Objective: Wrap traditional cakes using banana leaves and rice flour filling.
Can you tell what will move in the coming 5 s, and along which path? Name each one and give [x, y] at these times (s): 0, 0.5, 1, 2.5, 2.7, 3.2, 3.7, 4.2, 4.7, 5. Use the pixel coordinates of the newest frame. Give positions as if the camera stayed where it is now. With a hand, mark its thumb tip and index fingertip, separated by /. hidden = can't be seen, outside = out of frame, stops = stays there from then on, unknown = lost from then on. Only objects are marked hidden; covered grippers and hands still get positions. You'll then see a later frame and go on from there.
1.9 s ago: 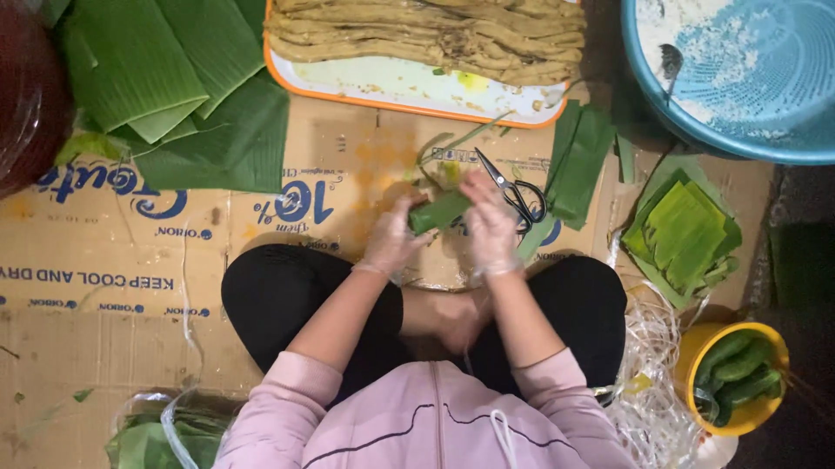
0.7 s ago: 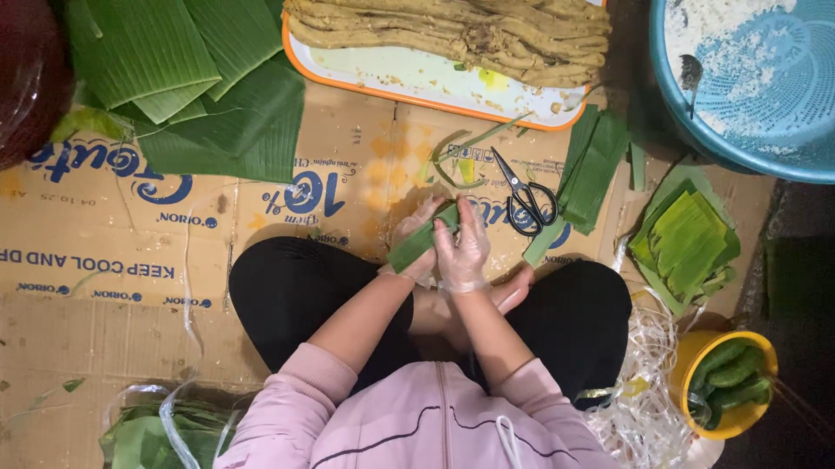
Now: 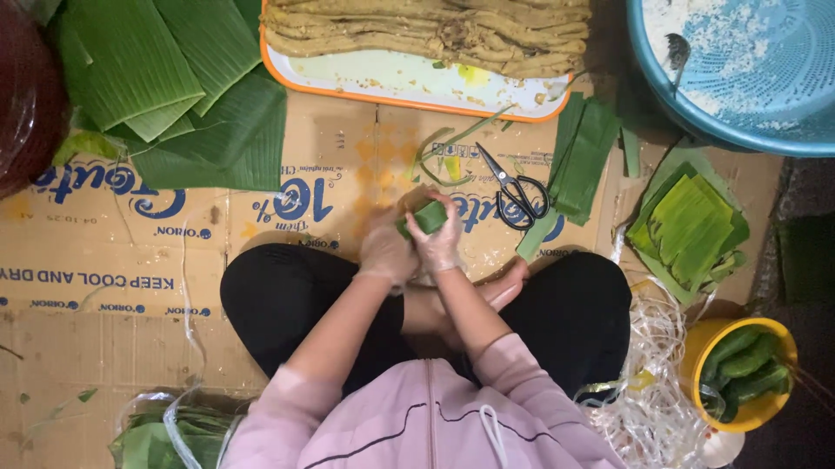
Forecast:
banana leaf wrapped cake roll: [427, 219] [425, 213] [437, 216] [457, 205] [463, 199] [472, 210] [463, 188] [463, 178] [450, 172] [436, 210]
white plastic tying string: hidden hidden hidden [477, 224] [465, 218] [462, 207] [463, 203] [469, 197] [460, 192] [445, 187]
left hand: [425, 248]/[402, 214] [454, 220]/[413, 176] [463, 223]/[427, 187] [445, 184]/[451, 187] [464, 188]/[461, 190] [473, 217]/[465, 208] [470, 206]/[455, 179] [472, 192]/[456, 167] [446, 180]/[442, 170] [439, 183]/[434, 178]
right hand: [402, 214]/[431, 191] [415, 231]/[437, 199] [474, 354]/[501, 360] [468, 235]/[480, 233] [463, 230]/[472, 232] [457, 204]/[458, 191] [473, 198]/[471, 190] [469, 202]/[465, 198] [455, 194]/[459, 194] [448, 183]/[447, 192]

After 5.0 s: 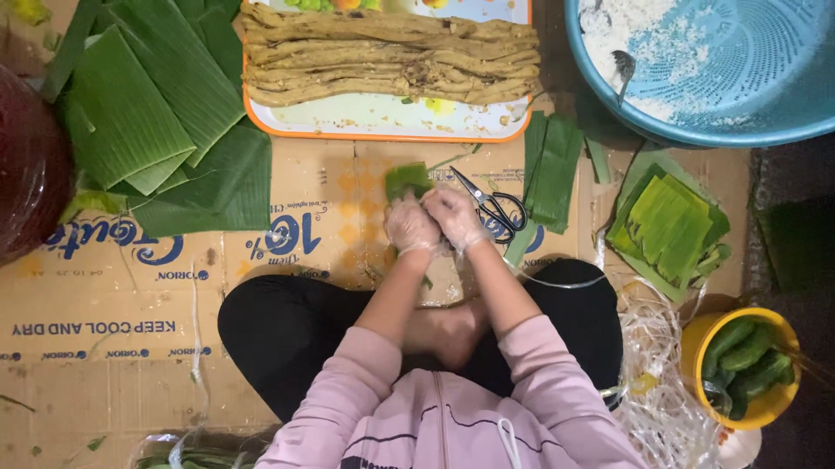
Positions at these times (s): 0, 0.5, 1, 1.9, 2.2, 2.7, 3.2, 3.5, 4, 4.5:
banana leaf wrapped cake roll: [420, 228] [417, 243] [414, 248] [422, 246] [424, 247] stops
left hand: [420, 202]/[417, 199] [418, 208]/[418, 215] [418, 220]/[415, 219] [426, 217]/[422, 212] [423, 218]/[423, 218] [420, 205]/[419, 218] [429, 213]/[422, 208] [434, 217]/[431, 214] [431, 218]/[429, 215] [426, 215]/[425, 212]
right hand: [425, 200]/[425, 209] [423, 208]/[415, 203] [418, 201]/[421, 209] [421, 202]/[423, 200] [424, 204]/[424, 198] [426, 216]/[427, 210] [437, 220]/[443, 218] [430, 229]/[438, 226] [441, 216]/[442, 226] [443, 199]/[448, 215]

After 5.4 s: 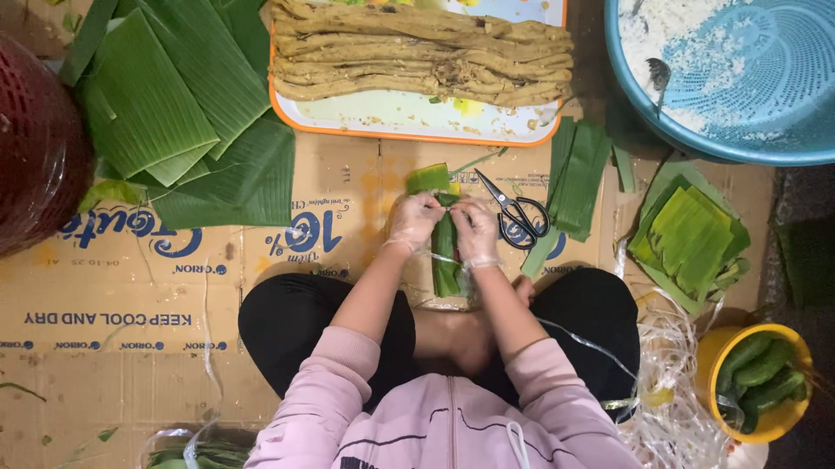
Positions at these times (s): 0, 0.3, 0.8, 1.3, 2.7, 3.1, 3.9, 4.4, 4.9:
black-handled scissors: [511, 210] [511, 210] [511, 210] [511, 210] [511, 210] [511, 210] [511, 210] [505, 210] [488, 260]
white plastic tying string: [445, 208] [440, 201] [449, 208] [455, 211] [448, 205] [450, 206] [451, 232] [452, 198] [451, 197]
right hand: [448, 207]/[449, 205] [444, 209]/[446, 203] [447, 210]/[448, 206] [451, 206]/[454, 203] [449, 205]/[451, 205] [462, 213]/[463, 209] [451, 242]/[445, 263] [503, 223]/[515, 213] [477, 247]/[478, 275]

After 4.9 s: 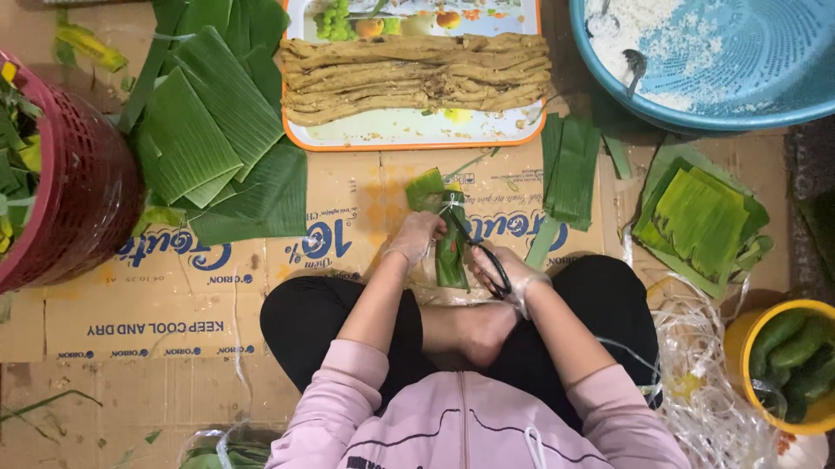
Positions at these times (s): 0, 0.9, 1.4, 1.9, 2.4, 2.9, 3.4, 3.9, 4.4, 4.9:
banana leaf wrapped cake roll: [450, 241] [450, 241] [458, 230] [451, 200] [440, 216] [425, 253] [424, 257] [419, 256] [413, 256] [423, 231]
black-handled scissors: [479, 254] [751, 436] [601, 336] [457, 241] [466, 246] [485, 263] [473, 263] [473, 261] [453, 251] [478, 206]
left hand: [441, 219]/[446, 228] [411, 240]/[429, 237] [454, 245]/[477, 235] [451, 219]/[443, 183] [458, 230]/[442, 205] [444, 250]/[437, 249] [439, 261]/[440, 249] [435, 256]/[432, 246] [435, 251]/[437, 240] [436, 231]/[441, 219]
right hand: [471, 245]/[475, 273] [733, 429]/[714, 429] [583, 333]/[589, 328] [437, 245]/[445, 246] [457, 263]/[466, 260] [485, 302]/[504, 276] [474, 309]/[497, 273] [476, 293]/[502, 273] [446, 280]/[473, 262] [486, 228]/[500, 218]

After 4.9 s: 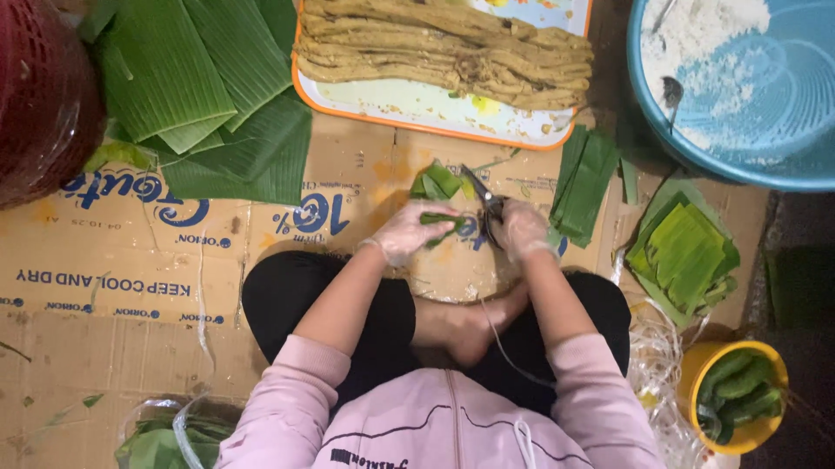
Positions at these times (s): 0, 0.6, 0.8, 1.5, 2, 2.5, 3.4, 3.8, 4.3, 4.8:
banana leaf wrapped cake roll: [437, 225] [450, 242] [449, 237] [451, 236] [454, 234] [460, 214] [446, 219] [446, 222] [452, 226] [453, 229]
left hand: [452, 228]/[457, 216] [458, 263]/[451, 201] [444, 257]/[445, 206] [446, 247]/[453, 217] [451, 231]/[457, 220] [456, 207]/[457, 202] [443, 214]/[441, 197] [443, 223]/[432, 203] [449, 236]/[442, 213] [449, 251]/[442, 218]
right hand: [490, 227]/[505, 218] [444, 253]/[452, 212] [443, 249]/[452, 211] [448, 248]/[450, 221] [456, 229]/[453, 223] [461, 213]/[460, 218] [445, 216]/[448, 220] [451, 219]/[448, 225] [453, 230]/[448, 228] [450, 230]/[445, 233]

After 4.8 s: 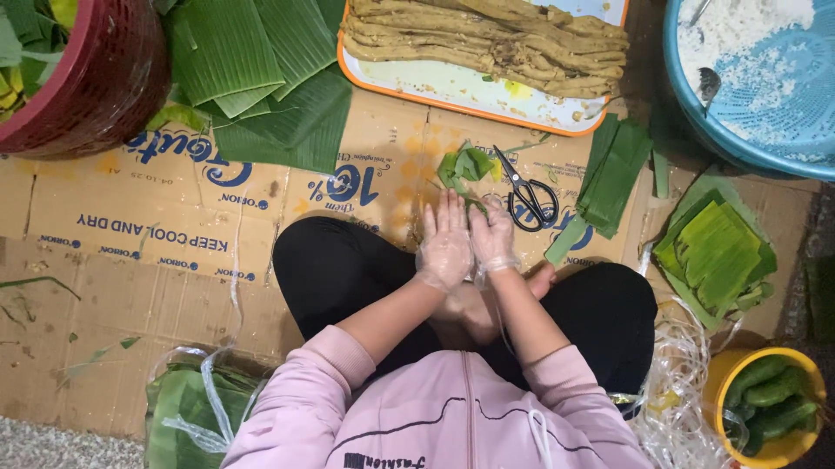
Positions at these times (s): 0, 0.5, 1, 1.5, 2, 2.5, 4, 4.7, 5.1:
banana leaf wrapped cake roll: [471, 208] [467, 207] [461, 205] [460, 200] [463, 204] [461, 208] [460, 217] [453, 204] [459, 203]
narrow banana leaf strip: [617, 176] [617, 176] [617, 176] [617, 176] [617, 176] [617, 176] [629, 165] [466, 224] [467, 219]
left hand: [465, 230]/[461, 197] [464, 212]/[464, 193] [464, 199]/[468, 188] [462, 202]/[463, 188] [460, 211]/[462, 188] [458, 216]/[459, 195] [464, 220]/[458, 198] [465, 212]/[468, 193] [465, 209]/[467, 193]
right hand: [467, 205]/[462, 209] [466, 207]/[465, 211] [476, 216]/[477, 206] [463, 213]/[464, 191] [466, 211]/[463, 198] [472, 214]/[460, 205] [625, 172]/[631, 187] [473, 212]/[455, 194] [472, 217]/[456, 197]

